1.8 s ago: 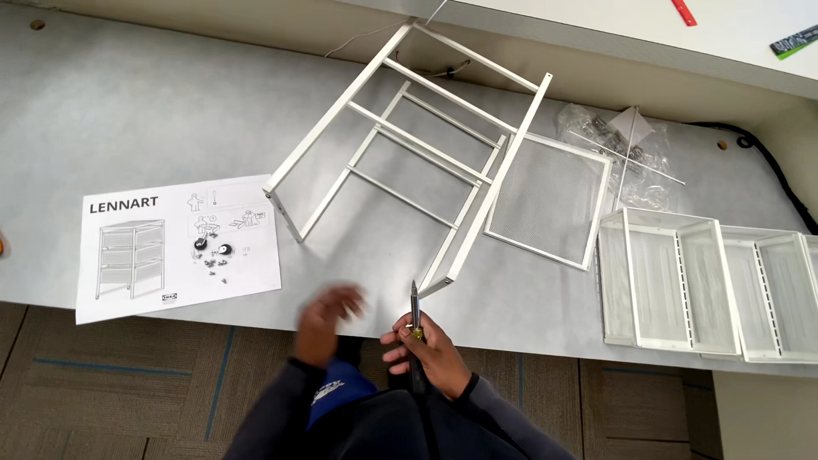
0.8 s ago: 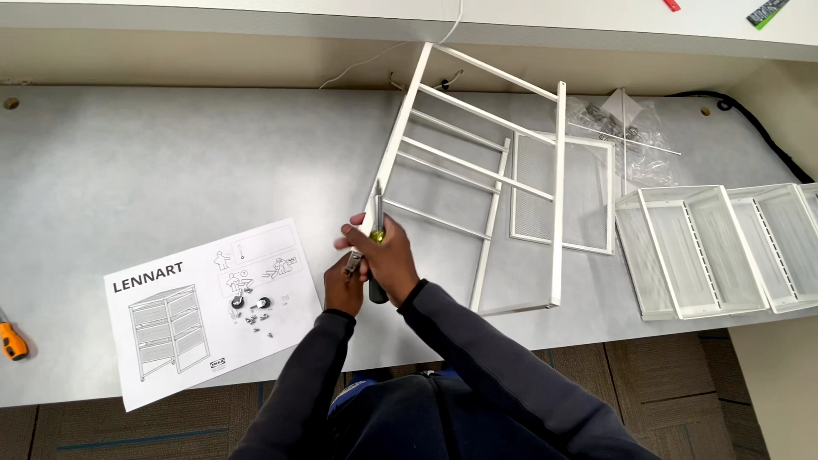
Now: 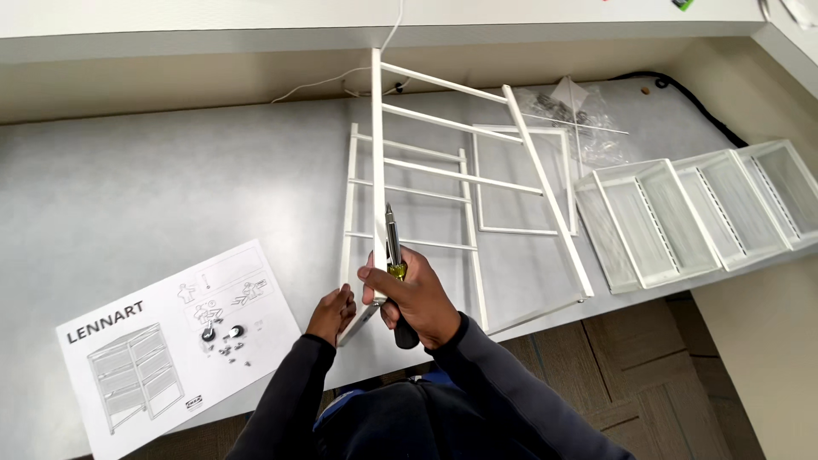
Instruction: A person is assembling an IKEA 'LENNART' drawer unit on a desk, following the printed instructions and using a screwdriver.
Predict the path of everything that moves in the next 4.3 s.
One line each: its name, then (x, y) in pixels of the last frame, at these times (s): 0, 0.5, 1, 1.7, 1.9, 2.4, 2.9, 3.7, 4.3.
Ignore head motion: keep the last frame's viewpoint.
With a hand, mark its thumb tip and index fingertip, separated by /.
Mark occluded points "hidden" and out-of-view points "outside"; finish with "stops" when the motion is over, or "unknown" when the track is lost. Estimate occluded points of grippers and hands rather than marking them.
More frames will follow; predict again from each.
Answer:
white metal drawer unit frame: (447, 198) (445, 217) (403, 209) (392, 205) (401, 198) (409, 187) (425, 187) stops
black and yellow screwdriver: (396, 271) (448, 314) (559, 328) (528, 311) (534, 300) (527, 333) (428, 403) (246, 444) (247, 445)
left hand: (348, 283)/(354, 300) (340, 309)/(342, 332) (311, 302)/(309, 321) (328, 279)/(329, 293) (333, 269)/(339, 284) (334, 297)/(361, 304) (302, 374)/(304, 379) (235, 446)/(271, 456) (241, 448)/outside
right hand: (357, 268)/(369, 275) (410, 320)/(410, 312) (516, 319)/(519, 322) (504, 294)/(503, 302) (511, 283)/(510, 290) (538, 311)/(518, 314) (419, 388)/(410, 396) (250, 360)/(250, 360) (278, 354)/(277, 353)

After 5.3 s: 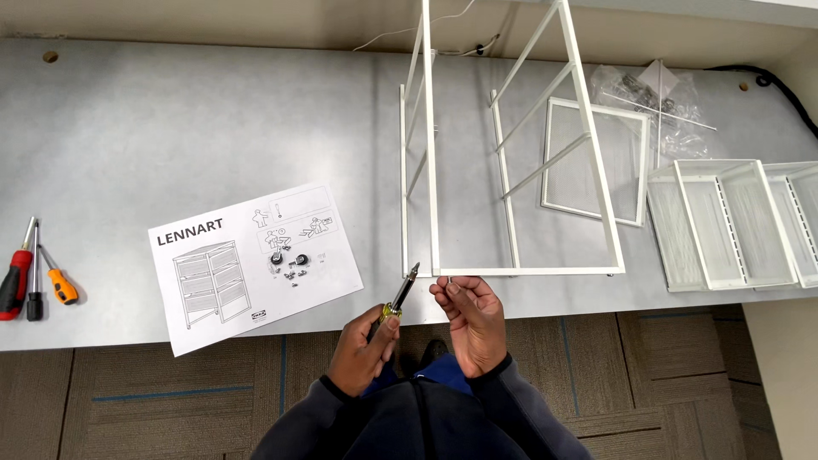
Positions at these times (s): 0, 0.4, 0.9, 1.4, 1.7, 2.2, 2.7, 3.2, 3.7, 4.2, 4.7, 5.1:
white metal drawer unit frame: (496, 153) (496, 153) (494, 148) (495, 147) (494, 153) (501, 156) (508, 152) (509, 156) (511, 156) (515, 156) (518, 157) (524, 161)
black and yellow screwdriver: (390, 312) (420, 277) (434, 277) (433, 286) (414, 307) (421, 347) (427, 342) (431, 345) (435, 345) (434, 343) (417, 342) (435, 342)
left hand: (396, 318)/(396, 341) (422, 276)/(427, 291) (439, 280)/(443, 292) (438, 290)/(447, 300) (418, 315)/(428, 310) (427, 348)/(428, 370) (434, 340)/(442, 371) (431, 343)/(449, 367) (433, 340)/(453, 364) (424, 339)/(452, 358) (429, 345)/(412, 355) (426, 355)/(429, 349)
right hand: (449, 289)/(452, 284) (448, 284)/(448, 281) (445, 279)/(452, 270) (443, 280)/(444, 265) (430, 282)/(424, 264) (428, 276)/(423, 264) (431, 274)/(424, 262) (432, 276)/(425, 263) (433, 276)/(424, 263) (432, 277)/(424, 262) (430, 280)/(420, 269) (431, 290)/(415, 296)

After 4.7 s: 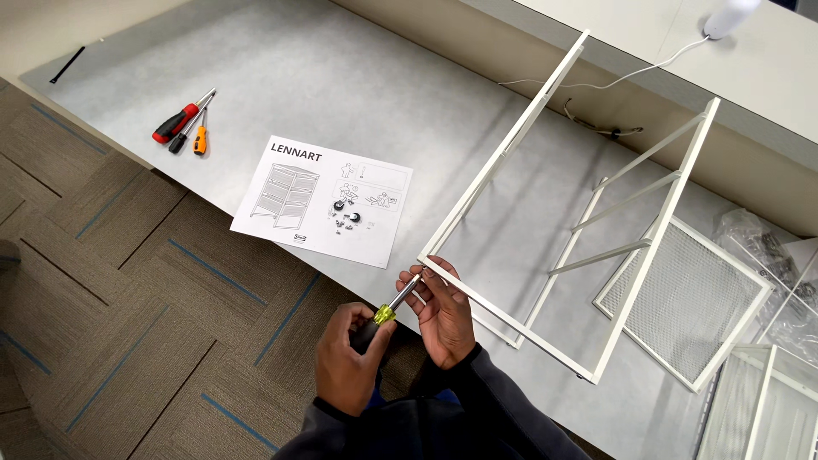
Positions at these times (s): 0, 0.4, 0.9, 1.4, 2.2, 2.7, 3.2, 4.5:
black and yellow screwdriver: (383, 314) (398, 325) (391, 323) (388, 318) (396, 319) (386, 312) (397, 313) (389, 319)
left hand: (391, 324)/(373, 322) (382, 329)/(391, 329) (370, 339)/(380, 344) (342, 343)/(363, 346) (361, 348)/(378, 344) (359, 340)/(365, 360) (382, 360)/(368, 363) (367, 341)/(368, 371)
right hand: (426, 274)/(426, 264) (421, 281)/(407, 280) (400, 301)/(385, 299) (382, 325)/(374, 319) (392, 322)/(382, 313) (388, 319)/(377, 310) (388, 320)/(379, 309) (396, 319)/(393, 308)

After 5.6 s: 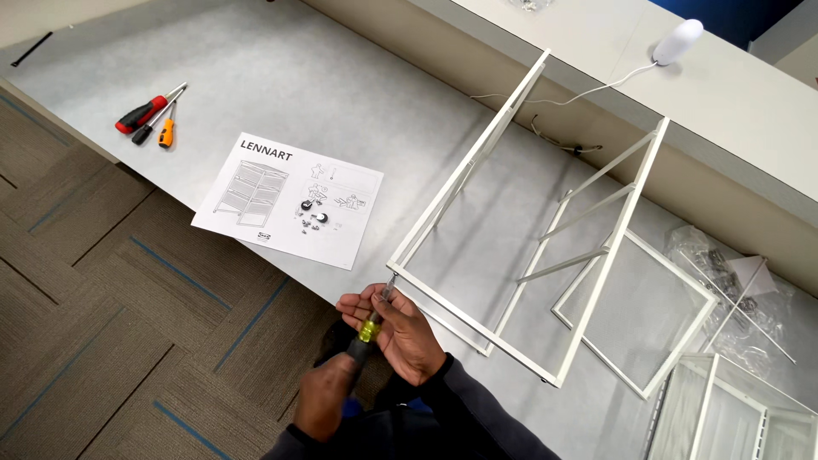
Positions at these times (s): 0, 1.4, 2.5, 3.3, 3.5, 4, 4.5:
white metal drawer unit frame: (530, 227) (530, 227) (524, 238) (521, 244) (508, 240) (504, 232) (496, 229)
black and yellow screwdriver: (369, 331) (374, 335) (330, 308) (348, 254) (350, 246) (355, 238) (249, 246)
left hand: (338, 350)/(349, 380) (343, 358)/(365, 381) (325, 329)/(344, 330) (349, 284)/(363, 274) (350, 280)/(360, 262) (346, 271)/(363, 254) (243, 274)/(260, 284)
right hand: (374, 294)/(364, 297) (396, 282)/(383, 290) (408, 260)/(414, 251) (560, 377)/(550, 352) (566, 369)/(554, 347) (566, 351)/(555, 336) (431, 263)/(428, 258)

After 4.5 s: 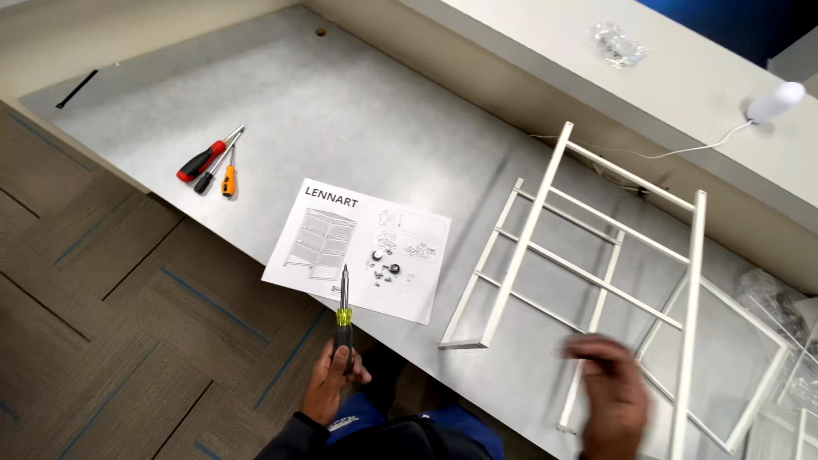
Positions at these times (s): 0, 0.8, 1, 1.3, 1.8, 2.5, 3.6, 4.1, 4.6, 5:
black and yellow screwdriver: (344, 317) (281, 353) (284, 353) (294, 348) (370, 379) (425, 406) (436, 398) (442, 392) (441, 367) (434, 354)
small metal screw: hidden hidden hidden hidden (438, 340) (561, 429) (574, 415) (570, 414) (557, 396) (557, 396)
left hand: (344, 350)/(356, 357) (281, 385)/(298, 382) (281, 383)/(298, 380) (292, 379)/(303, 389) (358, 409)/(364, 410) (409, 448)/(402, 442) (428, 440)/(417, 442) (434, 432)/(429, 432) (432, 405)/(431, 405) (429, 393)/(413, 385)
right hand: (579, 362)/(575, 356) (369, 289)/(373, 278) (376, 289)/(372, 278) (371, 304)/(366, 303) (431, 356)/(424, 348) (472, 357)/(472, 352) (472, 348)/(478, 350) (476, 341)/(481, 334) (491, 318)/(477, 307) (474, 317)/(466, 297)

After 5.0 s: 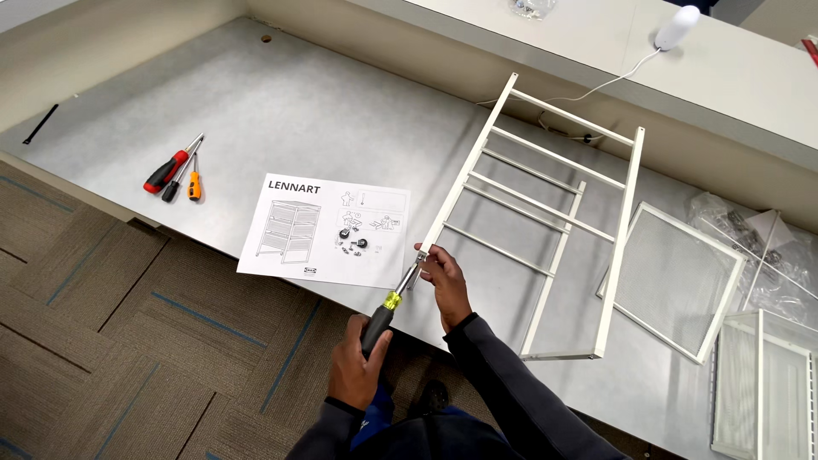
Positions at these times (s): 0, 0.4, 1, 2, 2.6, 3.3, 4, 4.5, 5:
black and yellow screwdriver: (391, 302) (399, 301) (398, 292) (395, 286) (382, 314) (394, 320) (397, 322) (408, 324) (407, 325)
left hand: (389, 335)/(376, 333) (397, 333)/(379, 318) (364, 309)/(384, 305) (346, 296)/(389, 293) (358, 332)/(371, 321) (378, 331)/(383, 320) (395, 341)/(392, 319) (385, 335)/(418, 337) (388, 338)/(416, 355)
right hand: (424, 262)/(416, 247) (401, 274)/(415, 249) (443, 215)/(424, 233) (428, 214)/(437, 214) (418, 238)/(428, 237) (424, 238)/(432, 238) stops

